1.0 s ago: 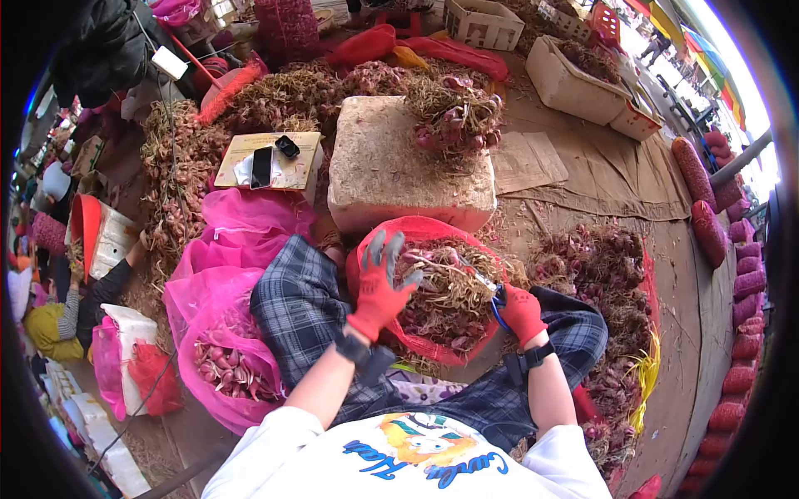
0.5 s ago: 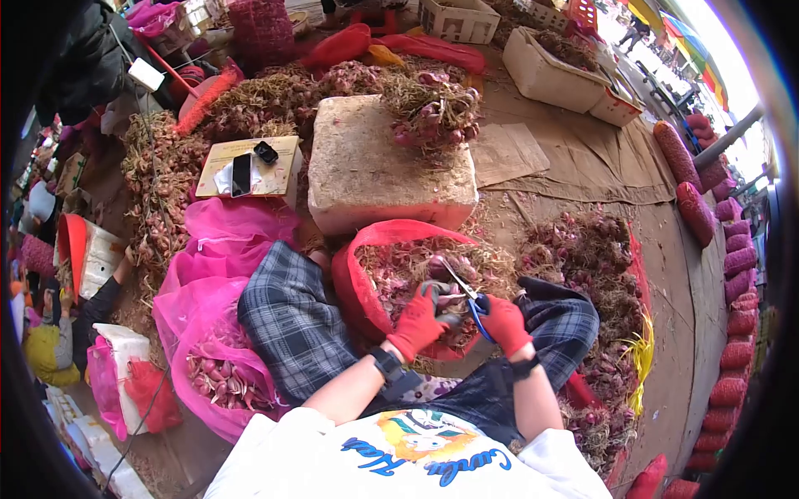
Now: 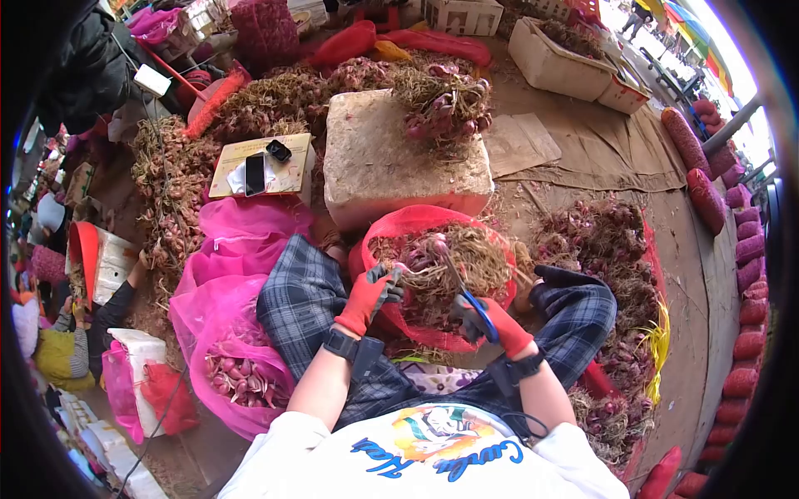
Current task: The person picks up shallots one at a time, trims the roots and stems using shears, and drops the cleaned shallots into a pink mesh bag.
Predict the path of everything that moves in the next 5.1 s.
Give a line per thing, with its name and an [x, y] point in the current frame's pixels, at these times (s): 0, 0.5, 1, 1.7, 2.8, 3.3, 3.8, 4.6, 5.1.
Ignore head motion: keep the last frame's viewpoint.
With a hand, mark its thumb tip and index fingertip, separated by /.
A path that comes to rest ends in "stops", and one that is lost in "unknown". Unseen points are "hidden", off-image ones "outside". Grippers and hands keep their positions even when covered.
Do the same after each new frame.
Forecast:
blue-handled shears: [466, 294] [439, 312] [456, 315] [478, 282] [467, 288] [457, 289] [450, 319] stops
purple shallot: [398, 269] [385, 280] [402, 282] [439, 307] [435, 306] [429, 311] [409, 291] stops
left hand: [394, 272]/[398, 269] [385, 285]/[385, 273] [386, 280]/[398, 274] [440, 314]/[444, 300] [418, 291]/[427, 293] [421, 294]/[428, 297] [395, 278]/[407, 284] [392, 282]/[402, 283] [401, 292]/[407, 294]
right hand: [463, 307]/[455, 313] [437, 328]/[432, 338] [453, 325]/[457, 336] [456, 308]/[456, 298] [444, 308]/[451, 298] [445, 310]/[443, 306] [444, 341]/[464, 325] stops

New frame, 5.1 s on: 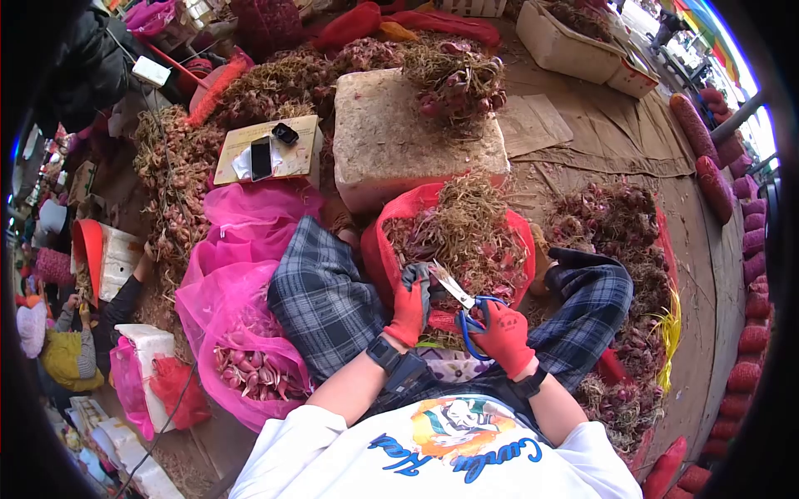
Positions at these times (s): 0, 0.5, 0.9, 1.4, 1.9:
left hand: [419, 275]/[426, 277] [419, 265]/[427, 262] [420, 267]/[430, 261] [427, 270]/[425, 249] [433, 269]/[429, 249]

